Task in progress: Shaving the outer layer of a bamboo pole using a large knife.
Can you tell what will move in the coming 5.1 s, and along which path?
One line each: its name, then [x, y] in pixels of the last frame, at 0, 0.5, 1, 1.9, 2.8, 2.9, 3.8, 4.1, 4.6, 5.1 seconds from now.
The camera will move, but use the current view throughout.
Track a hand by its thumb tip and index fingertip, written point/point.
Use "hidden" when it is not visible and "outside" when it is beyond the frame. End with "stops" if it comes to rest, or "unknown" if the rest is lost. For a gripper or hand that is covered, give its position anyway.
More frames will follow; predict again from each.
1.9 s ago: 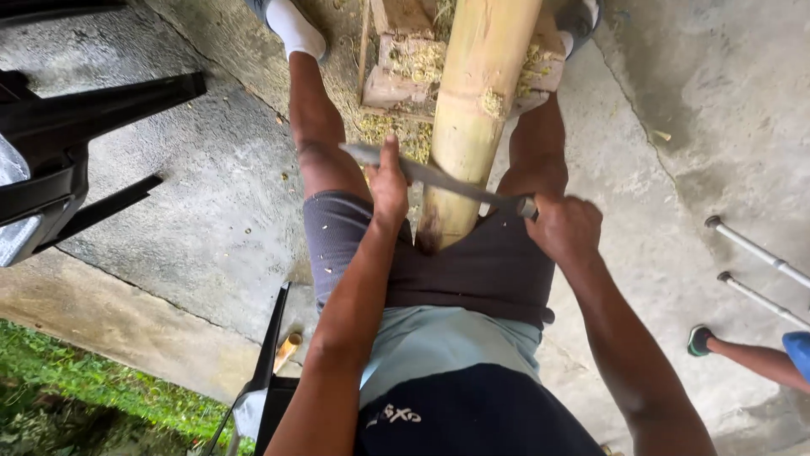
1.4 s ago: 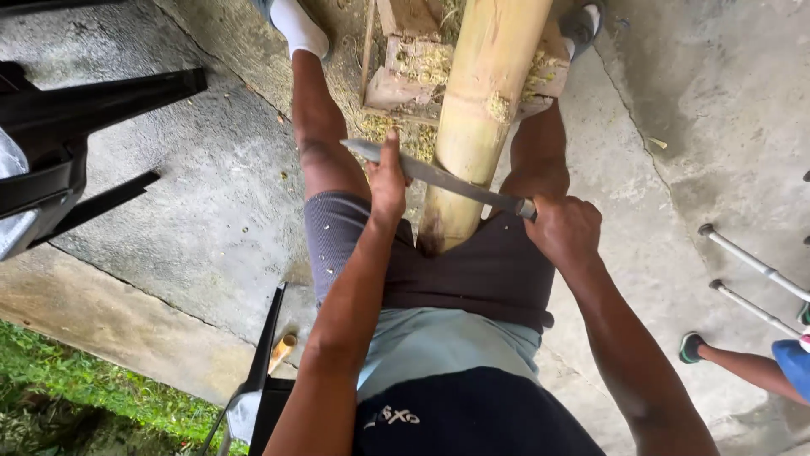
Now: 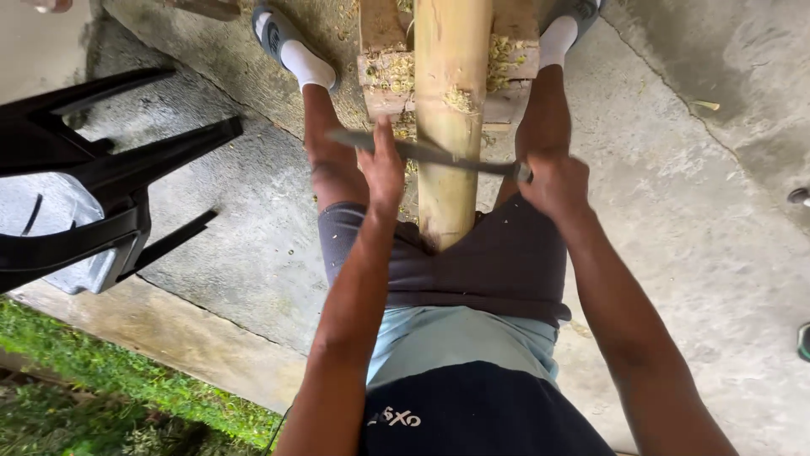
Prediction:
large knife: [445, 158] [435, 176] [439, 154] [453, 144] [456, 83] [459, 48] [461, 91] [467, 41] [463, 52] [464, 48]
left hand: [386, 127]/[369, 118] [372, 145]/[381, 151] [387, 115]/[377, 115] [372, 124]/[384, 144] [419, 86]/[384, 96] [422, 50]/[385, 55] [418, 89]/[386, 101] [416, 52]/[382, 59] [409, 67]/[378, 73] [408, 71]/[379, 81]
right hand: [520, 167]/[531, 169] [510, 181]/[515, 180] [508, 170]/[513, 171] [496, 148]/[501, 141] [496, 92]/[538, 100] [500, 67]/[541, 74] [498, 95]/[539, 101] [497, 53]/[539, 57] [487, 62]/[533, 63] [489, 63]/[534, 65]

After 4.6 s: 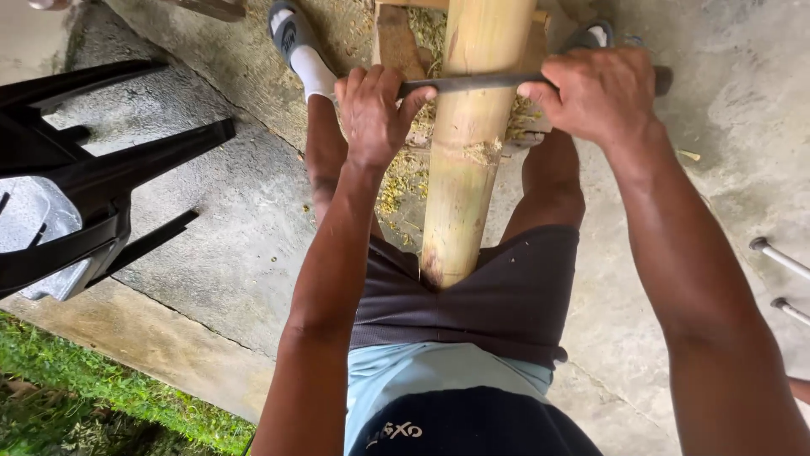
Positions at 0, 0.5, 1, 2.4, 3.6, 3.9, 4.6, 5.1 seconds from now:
large knife: [494, 81] [496, 79] [490, 87] [476, 107] [466, 94] [463, 91] [467, 88] [473, 65]
left hand: [436, 94]/[401, 93] [435, 99]/[400, 101] [430, 99]/[391, 103] [470, 93]/[428, 81] [473, 92]/[449, 67] [473, 94]/[442, 69] [483, 83]/[461, 54] [477, 77]/[463, 49]
right hand: [517, 93]/[564, 99] [520, 97]/[566, 103] [513, 99]/[560, 100] [510, 131]/[530, 149] [493, 148]/[494, 161] [492, 148]/[496, 165] [490, 145]/[489, 156] [492, 149]/[486, 165]

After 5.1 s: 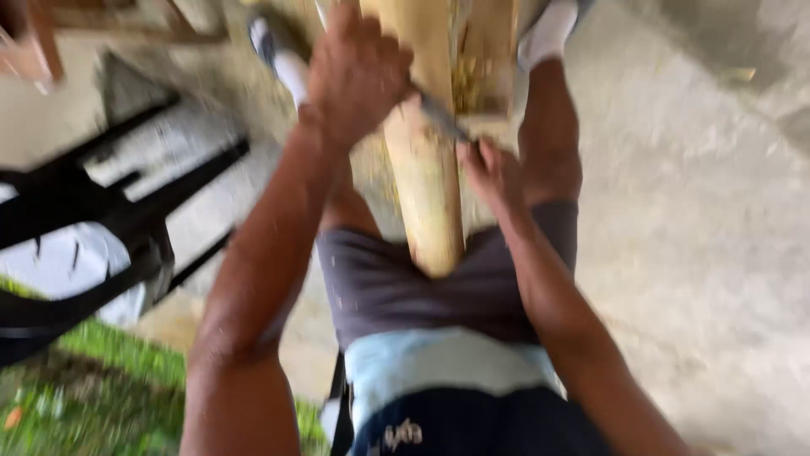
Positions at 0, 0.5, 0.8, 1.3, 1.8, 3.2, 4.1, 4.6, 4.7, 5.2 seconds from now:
large knife: [418, 96] [420, 117] [415, 107] [414, 124] [413, 129] [402, 106] [435, 113] [429, 97] [425, 126] [419, 137]
left hand: [414, 110]/[393, 90] [421, 118]/[391, 97] [417, 115]/[386, 97] [414, 118]/[386, 96] [411, 117]/[378, 102] [409, 113]/[373, 107] [430, 103]/[410, 84] [431, 121]/[405, 100] [424, 116]/[399, 96] [418, 134]/[392, 110]
right hand: [464, 166]/[466, 180] [465, 159]/[475, 180] [465, 152]/[472, 170] [465, 150]/[476, 169] [467, 149]/[475, 167] [463, 138]/[486, 158] [473, 151]/[481, 174] [471, 162]/[479, 181] [470, 158]/[480, 175] [468, 166]/[480, 186]

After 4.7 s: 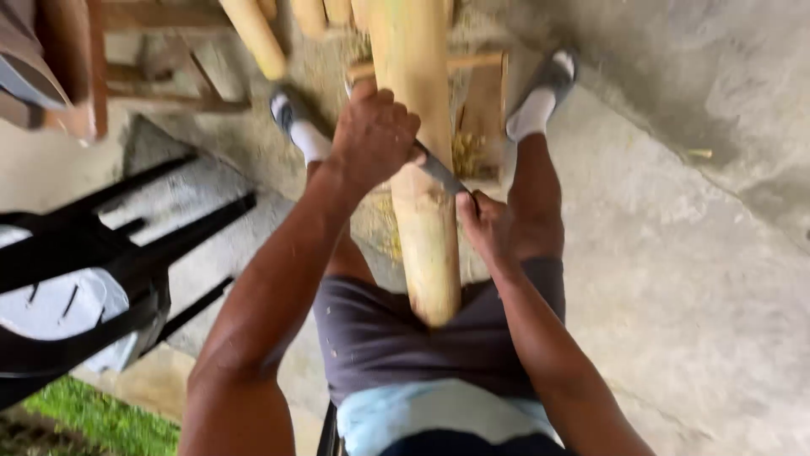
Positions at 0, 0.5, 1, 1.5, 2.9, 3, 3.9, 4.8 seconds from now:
large knife: [421, 157] [415, 167] [411, 157] [420, 170] [421, 174] [410, 169] [416, 149] [417, 213]
left hand: [420, 148]/[398, 130] [415, 164]/[391, 142] [410, 163]/[381, 152] [400, 166]/[367, 164] [404, 167]/[370, 171] [399, 170]/[365, 171] [413, 197]/[387, 163] [493, 287]/[481, 269]
right hand: [464, 188]/[473, 205] [462, 195]/[473, 214] [464, 186]/[489, 208] [467, 176]/[496, 179] [472, 177]/[495, 193] [464, 178]/[496, 190] [466, 194]/[485, 200] [449, 228]/[472, 220]

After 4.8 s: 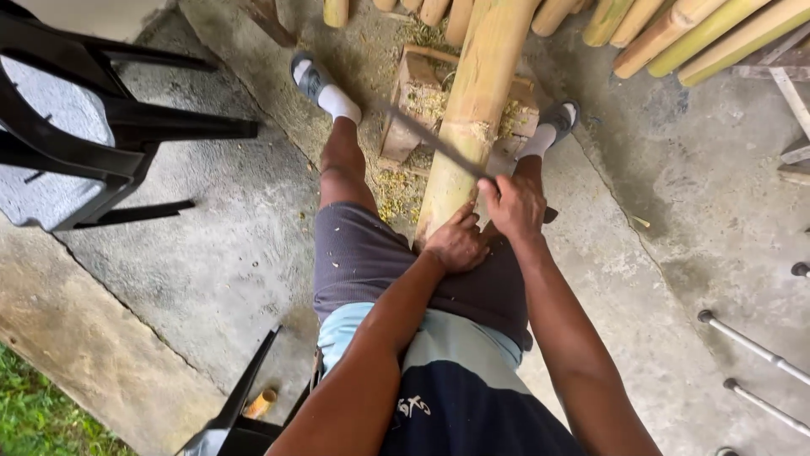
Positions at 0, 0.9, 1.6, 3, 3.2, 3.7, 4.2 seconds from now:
large knife: [458, 158] [474, 137] [452, 151] [466, 115] [466, 122] [457, 141] [450, 153]
left hand: [487, 250]/[479, 235] [487, 249]/[474, 238] [503, 239]/[496, 220] [484, 236]/[473, 232] stops
right hand: [482, 177]/[498, 182] [478, 180]/[495, 187] [483, 166]/[498, 180] [484, 163]/[490, 174] [479, 164]/[489, 175] [476, 155]/[485, 172] [482, 169]/[498, 183]

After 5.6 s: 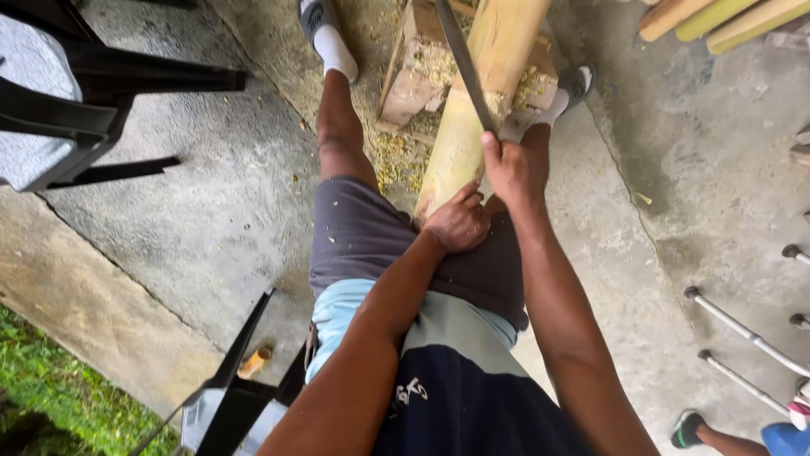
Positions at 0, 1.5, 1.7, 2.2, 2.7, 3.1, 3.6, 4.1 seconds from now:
large knife: [472, 86] [475, 107] [458, 130] [457, 128] [462, 128] [467, 105] [463, 124] [465, 112]
left hand: [487, 231]/[476, 225] [437, 118]/[424, 124] [479, 181]/[434, 147] [481, 181]/[427, 145] stops
right hand: [480, 142]/[491, 172] [487, 152]/[504, 169] [481, 156]/[499, 171] [480, 154]/[496, 170] [479, 160]/[495, 174] [481, 157]/[491, 173] [476, 169]/[487, 181] [485, 159]/[498, 176]

